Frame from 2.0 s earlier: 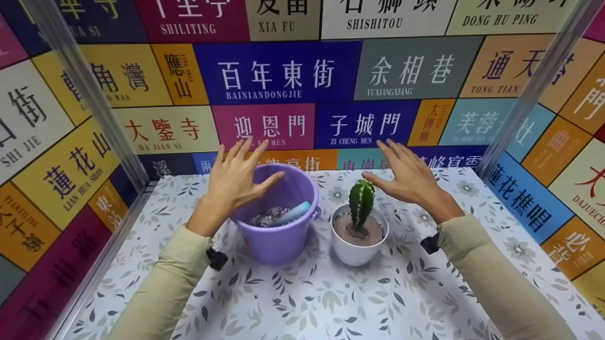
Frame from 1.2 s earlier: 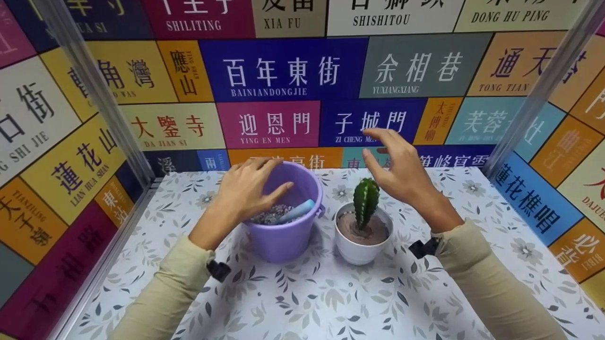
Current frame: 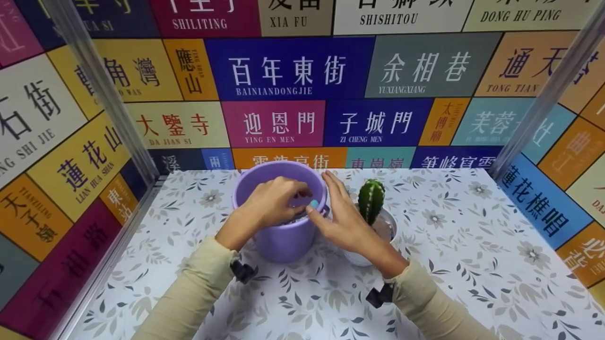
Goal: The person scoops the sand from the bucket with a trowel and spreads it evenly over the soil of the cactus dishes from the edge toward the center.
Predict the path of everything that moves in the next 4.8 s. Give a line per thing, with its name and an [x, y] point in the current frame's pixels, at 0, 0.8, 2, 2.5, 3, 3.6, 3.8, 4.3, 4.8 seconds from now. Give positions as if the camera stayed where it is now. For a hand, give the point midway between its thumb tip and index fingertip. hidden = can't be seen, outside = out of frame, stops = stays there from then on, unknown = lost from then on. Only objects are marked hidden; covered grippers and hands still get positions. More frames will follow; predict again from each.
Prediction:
light blue trowel: [308, 207] [310, 202] [262, 191] [250, 196] [250, 202] [247, 204] [246, 204] [248, 208] [250, 210]
purple plastic bucket: [282, 214] [281, 214] [272, 209] [264, 209] stops
left hand: [316, 198] [316, 201] [275, 174] [250, 177] [245, 192] [244, 192] [241, 187] [240, 203] [246, 207]
right hand: [322, 184] [322, 191] [306, 189] [298, 186] stops

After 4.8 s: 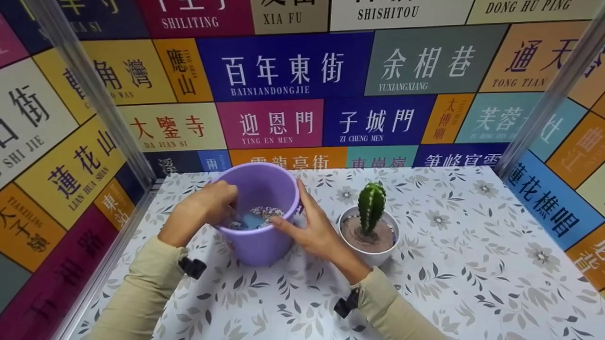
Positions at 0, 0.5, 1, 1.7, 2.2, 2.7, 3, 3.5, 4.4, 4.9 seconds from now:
light blue trowel: [243, 219] [244, 218] [250, 214] [253, 206] [240, 209] [241, 218] [245, 219] [245, 221] [253, 211] [254, 206]

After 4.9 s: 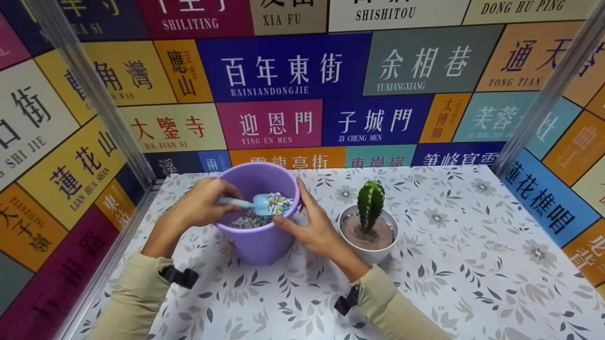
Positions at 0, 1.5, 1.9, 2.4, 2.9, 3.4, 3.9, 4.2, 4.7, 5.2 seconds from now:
light blue trowel: [254, 205] [255, 196] [261, 195] [284, 201] [296, 205] [307, 206] [319, 209] stops
left hand: [248, 203] [246, 196] [252, 195] [273, 201] [289, 203] [302, 203] [314, 205] stops
right hand: [295, 192] [327, 236] [369, 229] [390, 208] [383, 220] stops

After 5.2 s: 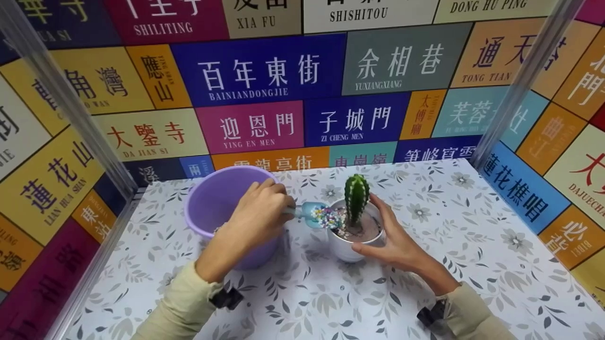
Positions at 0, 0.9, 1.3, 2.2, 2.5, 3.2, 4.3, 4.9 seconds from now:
light blue trowel: [303, 212] [303, 211] [301, 210] [305, 209] [308, 209] [309, 205] [302, 197] [273, 194]
left hand: [299, 208] [297, 205] [295, 203] [297, 202] [300, 202] [297, 196] [287, 193] [263, 195]
right hand: [368, 214] [365, 215] [366, 213] [363, 215] [363, 216] [363, 217] [363, 217] [374, 197]

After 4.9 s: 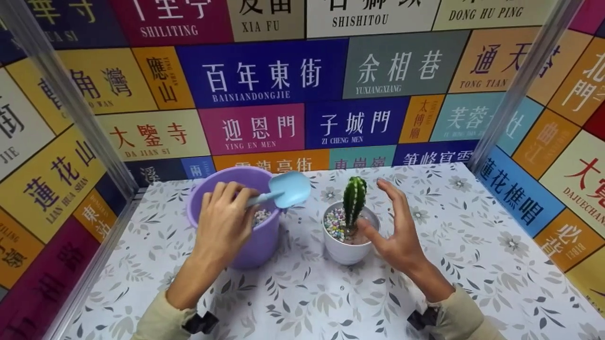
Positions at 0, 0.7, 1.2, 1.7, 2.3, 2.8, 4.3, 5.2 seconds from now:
light blue trowel: [275, 194] [244, 194] [236, 195] [242, 208] [229, 218] [230, 223] [235, 221] [243, 214]
left hand: [266, 195] [234, 196] [226, 198] [235, 208] [225, 208] [226, 203] [238, 214] [243, 209]
right hand: [374, 198] [317, 207] [288, 201] [279, 197] stops

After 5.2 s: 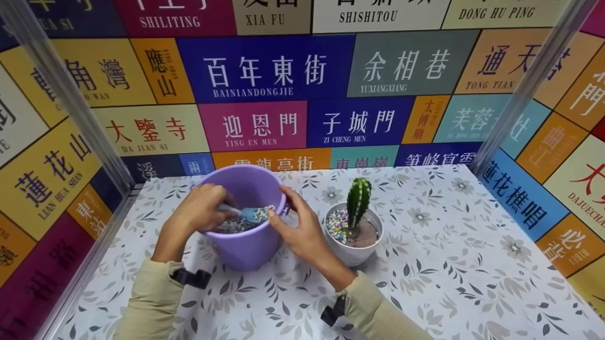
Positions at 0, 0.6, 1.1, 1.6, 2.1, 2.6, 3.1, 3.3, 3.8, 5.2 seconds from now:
light blue trowel: [243, 213] [239, 205] [237, 201] [240, 202] [243, 201] [252, 201] [280, 209] [289, 214] [307, 221] [305, 225]
left hand: [243, 208] [236, 202] [233, 200] [234, 203] [235, 201] [244, 204] [272, 210] [284, 212] [300, 218] [298, 221]
right hand: [280, 194] [281, 195] [283, 195] [288, 210] [312, 231] [367, 226] [384, 207] [378, 205] [370, 218] [364, 223]

